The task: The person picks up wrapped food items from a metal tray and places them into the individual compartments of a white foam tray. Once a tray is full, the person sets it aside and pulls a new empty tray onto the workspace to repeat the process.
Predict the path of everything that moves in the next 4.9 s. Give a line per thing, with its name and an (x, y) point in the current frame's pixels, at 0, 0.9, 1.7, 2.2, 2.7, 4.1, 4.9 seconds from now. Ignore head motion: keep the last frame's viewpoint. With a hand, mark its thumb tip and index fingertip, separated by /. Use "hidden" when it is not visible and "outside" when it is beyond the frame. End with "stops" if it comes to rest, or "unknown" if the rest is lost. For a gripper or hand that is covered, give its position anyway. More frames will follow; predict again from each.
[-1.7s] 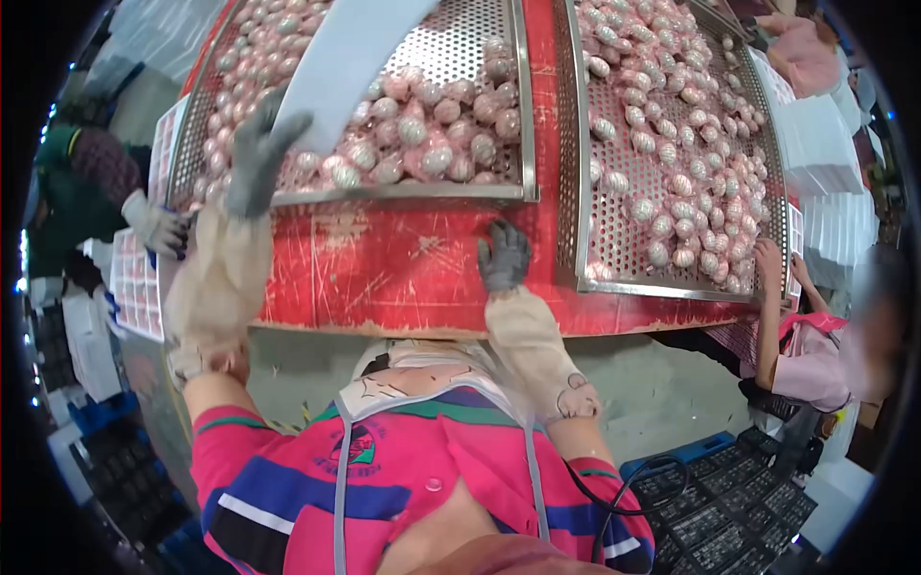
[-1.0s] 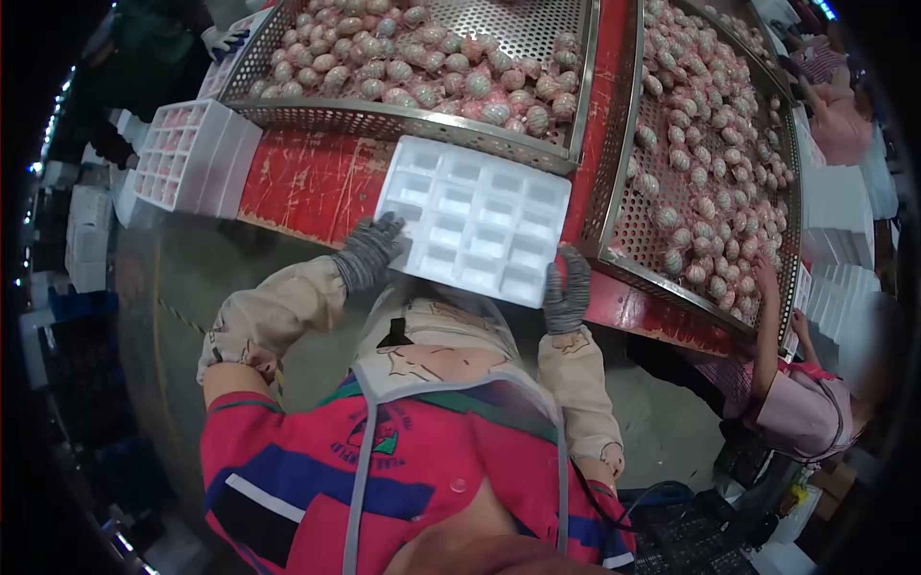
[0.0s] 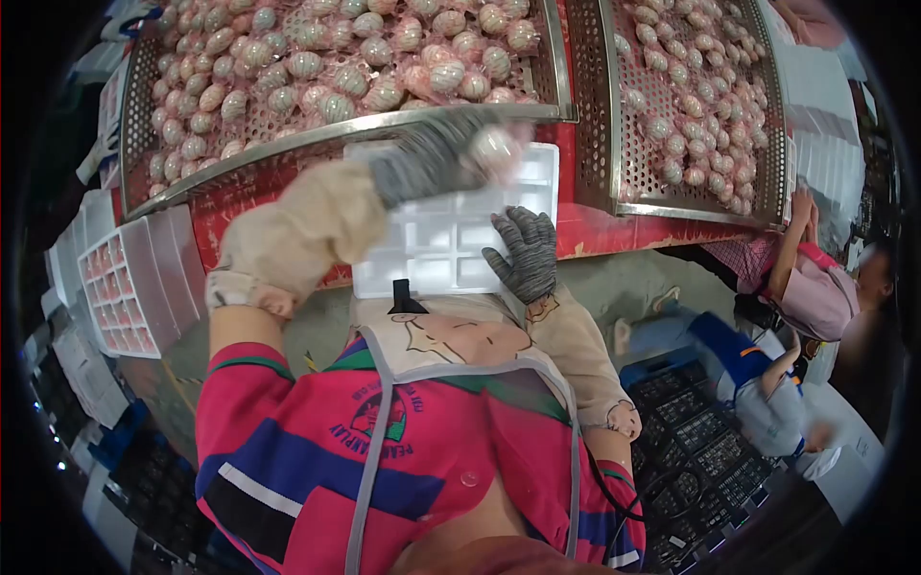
wrapped egg: (494, 151) (532, 161) stops
wrapped egg: hidden hidden (453, 19) (501, 173) (488, 166) hidden hidden
wrapped egg: hidden hidden hidden hidden hidden (463, 167) (429, 160)
left hand: (487, 163)/(493, 108) (520, 170)/(513, 164) (468, 75)/(463, 31) (495, 194)/(527, 168) (475, 181)/(472, 161) (465, 173)/(460, 147) (415, 163)/(411, 145)
right hand: (493, 252)/(501, 216) (547, 168)/(547, 163) (536, 170)/(550, 161) (532, 172)/(543, 163) (499, 168)/(508, 161) (494, 171)/(498, 159) (434, 162)/(440, 139)

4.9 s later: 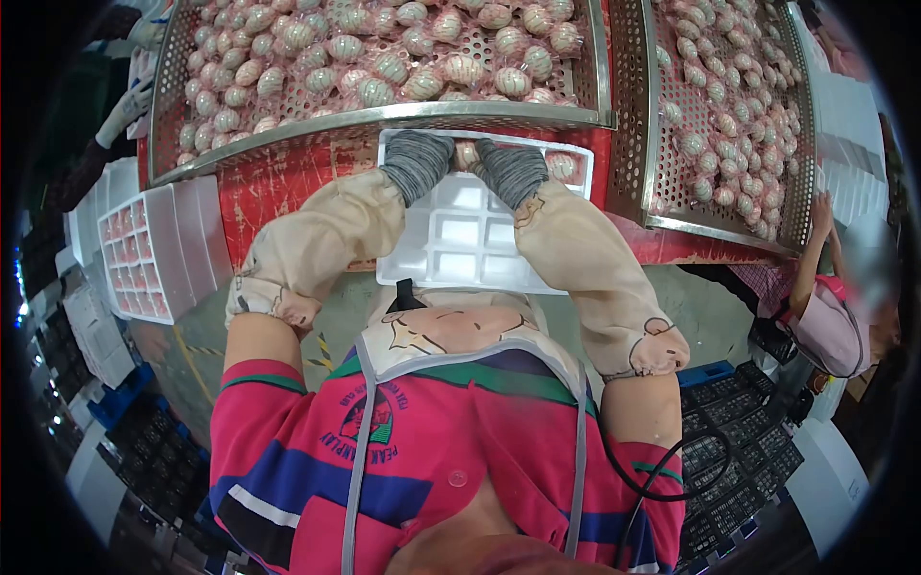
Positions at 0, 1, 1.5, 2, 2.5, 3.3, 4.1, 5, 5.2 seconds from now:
wrapped egg: hidden hidden hidden hidden hidden hidden (587, 214) (564, 189) (565, 188)
left hand: (451, 155)/(448, 137) (422, 178)/(422, 140) (389, 168)/(392, 139) (392, 162)/(391, 146) (403, 177)/(392, 168) (522, 74)/(522, 71) (559, 196)/(554, 194) (548, 197)/(540, 187) (548, 196)/(539, 195)
right hand: (470, 156)/(477, 133) (459, 181)/(463, 155) (415, 146)/(417, 140) (405, 143)/(405, 134) (484, 209)/(489, 182) (562, 276)/(570, 253) (625, 262)/(626, 246) (582, 197)/(582, 188) (583, 198)/(584, 191)

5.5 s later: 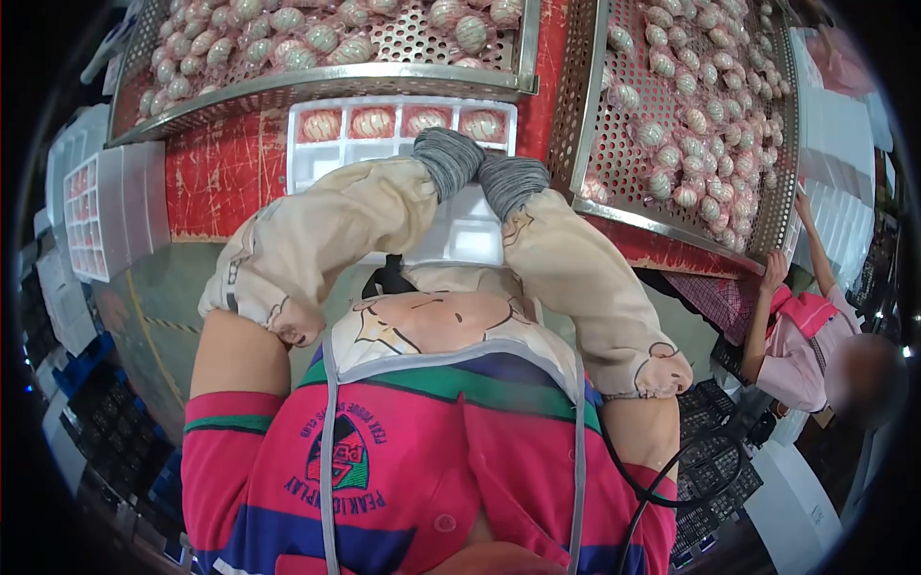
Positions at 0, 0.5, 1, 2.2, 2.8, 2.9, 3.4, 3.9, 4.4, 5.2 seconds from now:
wrapped egg: hidden hidden (485, 12) (423, 161) stops
wrapped egg: hidden hidden hidden hidden hidden hidden (399, 129) (374, 172) (374, 165) (368, 161)
left hand: (460, 164)/(455, 163) (474, 42)/(485, 25) (478, 36)/(487, 0) (412, 175)/(403, 156) (455, 25)/(452, 9) (460, 17)/outside (403, 144)/(410, 106) (360, 182)/(364, 153) (356, 174)/(351, 169) outside
right hand: (501, 176)/(505, 184) (487, 170)/(501, 166) (494, 199)/(502, 179) (447, 164)/(448, 152) (447, 168)/(448, 155) (449, 172)/(450, 158) (448, 175)/(454, 166) (383, 196)/(397, 165) (383, 176)/(396, 160) (388, 156)/(394, 146)

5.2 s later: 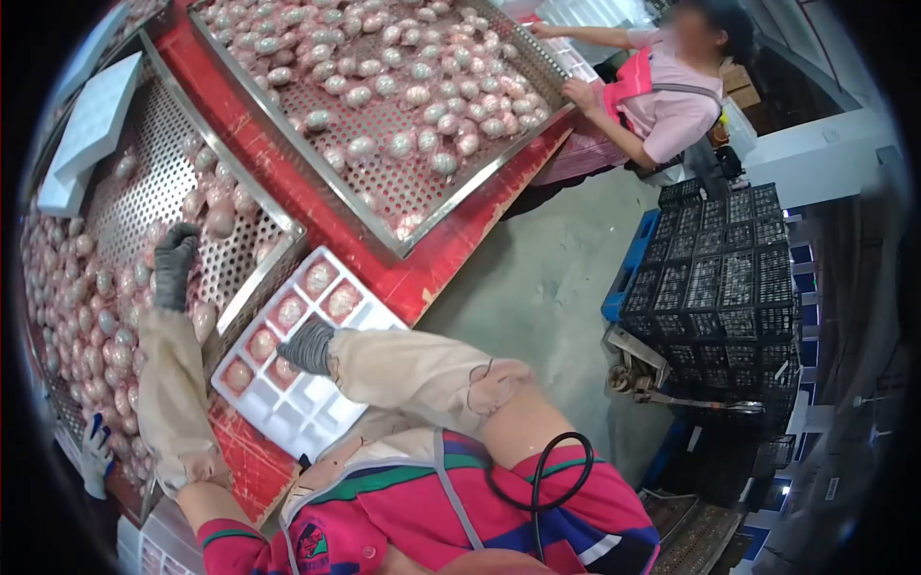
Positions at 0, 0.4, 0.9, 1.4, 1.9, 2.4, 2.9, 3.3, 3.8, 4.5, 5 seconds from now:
wrapped egg: hidden hidden (201, 295) (254, 411) (256, 403) stops
wrapped egg: hidden hidden hidden hidden hidden hidden hidden (331, 371) (353, 337) (356, 328) (353, 326)
left hand: (193, 241)/(196, 228) (224, 281)/(216, 241) (206, 299)/(202, 284) (260, 429)/(235, 413) (251, 417)/(239, 405) (176, 367)/(174, 354) (168, 345)/(151, 325) (341, 382)/(320, 353) (352, 349)/(333, 333) (347, 343)/(343, 342) (350, 343)/(337, 337)
right hand: (285, 354)/(283, 345) (291, 367)/(292, 349) (286, 366)/(286, 347) (266, 409)/(258, 390) (258, 399)/(258, 388) (274, 401)/(272, 397) (368, 354)/(360, 339) (391, 335)/(389, 316) (376, 333)/(369, 313) (376, 322)/(371, 319) (375, 340)/(366, 335)

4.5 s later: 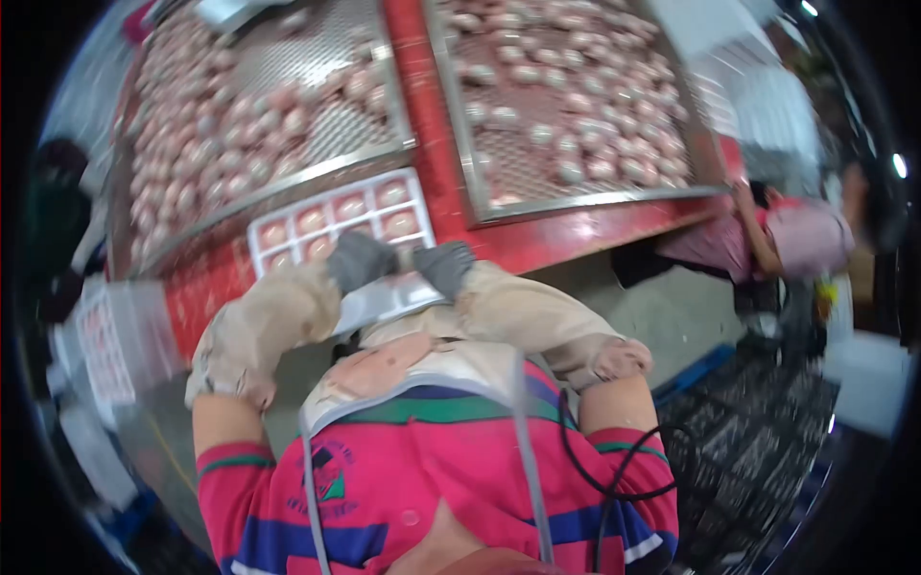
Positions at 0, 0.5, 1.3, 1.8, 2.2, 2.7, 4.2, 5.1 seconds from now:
wrapped egg: hidden hidden hidden (372, 52) (303, 217) (362, 264) stops
left hand: (388, 261)/(386, 259) (393, 266)/(385, 255) (367, 112)/(374, 96) (381, 75)/(381, 61) (293, 236)/(302, 208) (357, 278)/(352, 258) (329, 110)/(334, 95) (314, 292)/(312, 280)
right hand: (425, 263)/(424, 259) (413, 273)/(409, 265) (420, 258)/(420, 255) (417, 254)/(426, 260) (408, 257)/(423, 240) (368, 279)/(374, 255) (370, 268)/(381, 253) (328, 290)/(339, 268)

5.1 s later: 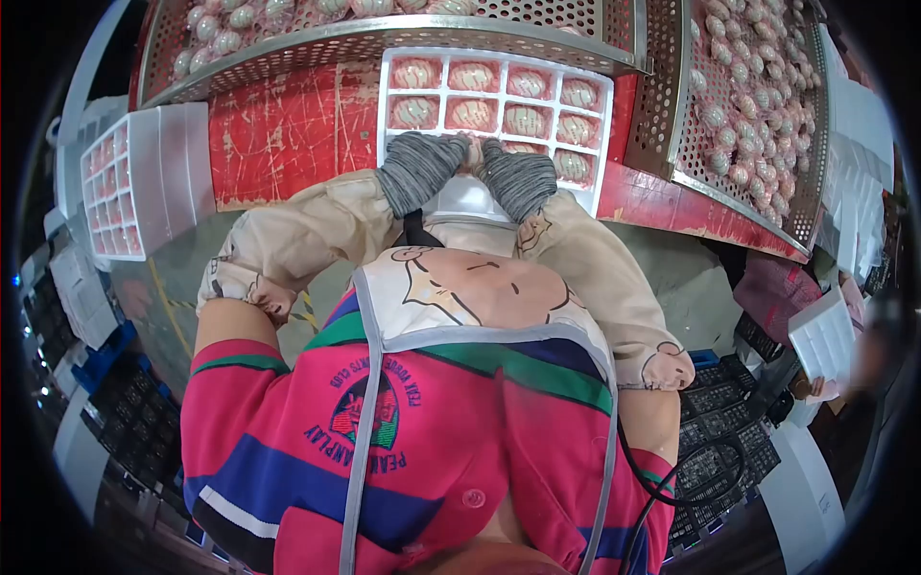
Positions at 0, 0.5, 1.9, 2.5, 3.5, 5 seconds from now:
wrapped egg: hidden hidden (592, 213) (633, 249) hidden hidden
left hand: (455, 167)/(458, 152) (475, 111)/(462, 105) (582, 181)/(608, 213) (645, 298)/(647, 276) outside outside
right hand: (476, 171)/(493, 148) (478, 162)/(489, 141) (555, 241)/(556, 217) (643, 250)/(638, 249) (568, 276)/(562, 272) (528, 251)/(531, 234)

